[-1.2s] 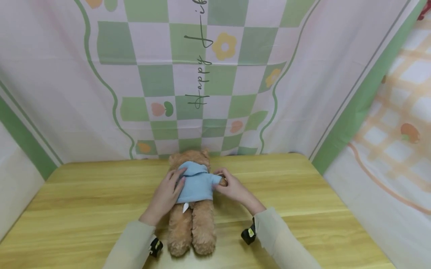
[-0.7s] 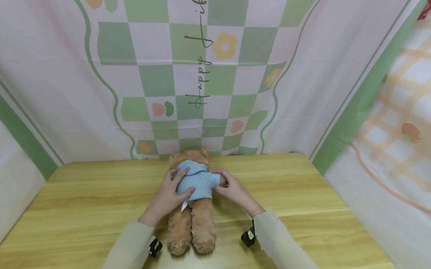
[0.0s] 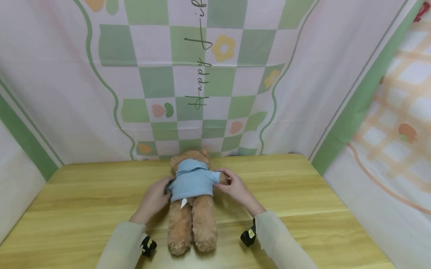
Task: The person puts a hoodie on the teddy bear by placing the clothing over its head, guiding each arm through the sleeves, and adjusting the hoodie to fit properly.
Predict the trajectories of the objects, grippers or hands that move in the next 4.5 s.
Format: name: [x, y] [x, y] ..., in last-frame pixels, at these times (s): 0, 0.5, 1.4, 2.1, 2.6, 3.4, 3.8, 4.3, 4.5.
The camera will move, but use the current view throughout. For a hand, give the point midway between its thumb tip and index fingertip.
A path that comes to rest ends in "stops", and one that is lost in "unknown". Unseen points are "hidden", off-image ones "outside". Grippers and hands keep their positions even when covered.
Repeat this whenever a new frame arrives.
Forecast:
brown teddy bear in blue hoodie: [193, 194] [197, 188] [200, 190] [195, 187] [193, 187] [191, 190] [190, 189] [192, 189] [194, 188]
left hand: [182, 184] [193, 172] [192, 190] [187, 174] [179, 179] [179, 180] [198, 187] [191, 190] [191, 189]
right hand: [223, 177] [221, 167] [204, 172] [211, 177] [226, 177] [219, 175] [218, 174] [223, 174] [224, 175]

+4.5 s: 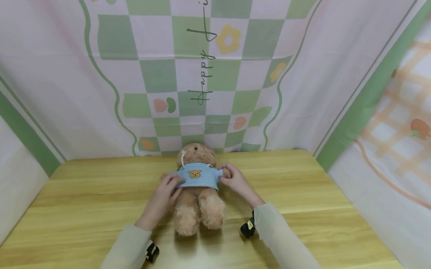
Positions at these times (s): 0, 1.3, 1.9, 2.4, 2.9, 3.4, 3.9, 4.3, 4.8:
left hand: [194, 187] [189, 173] [179, 174] [178, 174] [183, 172] [185, 177] [181, 177] [182, 174] [181, 172]
right hand: [227, 172] [225, 174] [231, 172] [234, 170] [234, 174] [234, 180] [234, 173] [228, 173] [233, 171]

